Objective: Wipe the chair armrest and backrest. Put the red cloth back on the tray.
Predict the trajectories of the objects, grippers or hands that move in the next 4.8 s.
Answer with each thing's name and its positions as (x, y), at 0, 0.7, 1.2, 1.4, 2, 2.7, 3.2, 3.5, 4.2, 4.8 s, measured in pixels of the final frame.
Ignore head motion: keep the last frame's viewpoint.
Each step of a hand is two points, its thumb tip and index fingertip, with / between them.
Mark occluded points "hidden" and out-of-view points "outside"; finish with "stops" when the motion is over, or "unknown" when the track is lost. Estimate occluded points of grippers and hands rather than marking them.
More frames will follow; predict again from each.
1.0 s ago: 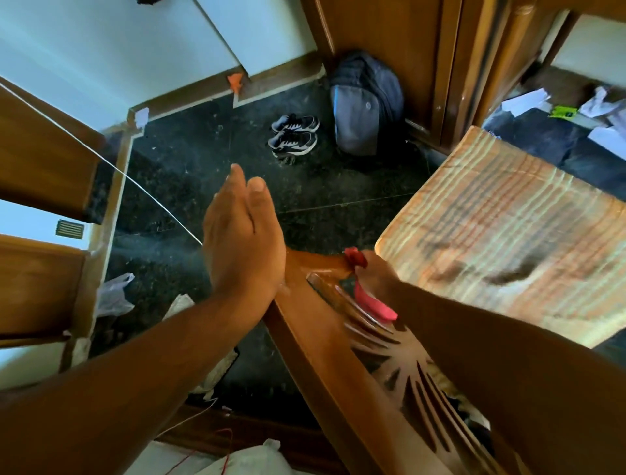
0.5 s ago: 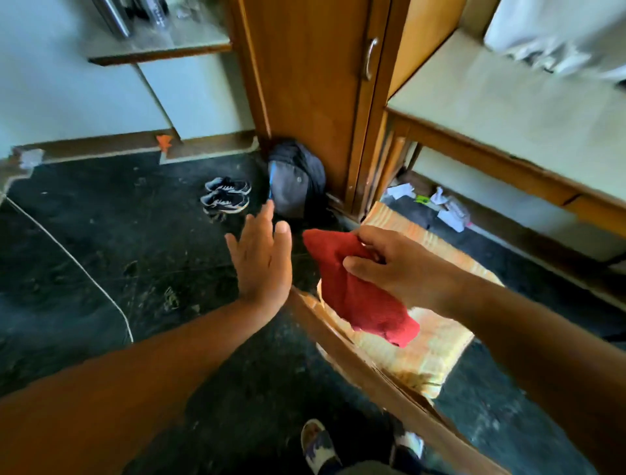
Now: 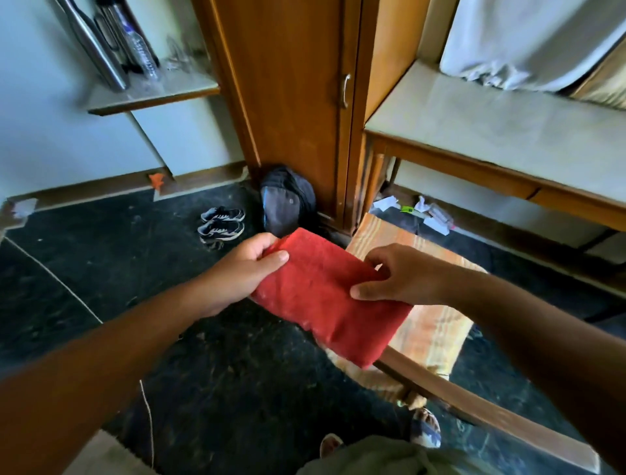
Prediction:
red cloth: (330, 294) (318, 310) (339, 330) (289, 280) (288, 283) (323, 293) (349, 325) (378, 316) outside outside
left hand: (288, 253)/(297, 255) (344, 317)/(331, 309) (388, 335)/(362, 323) (332, 273)/(298, 279) (333, 280)/(317, 288) (361, 307)/(348, 310) (331, 357)/(332, 299) (344, 307)/(327, 302) outside outside
right hand: (343, 293)/(358, 281) (374, 331)/(381, 303) (412, 316)/(420, 273) (350, 363)/(381, 295) (351, 372)/(381, 293) (380, 333)/(420, 273) (363, 358)/(363, 323) (402, 333)/(388, 328) outside outside

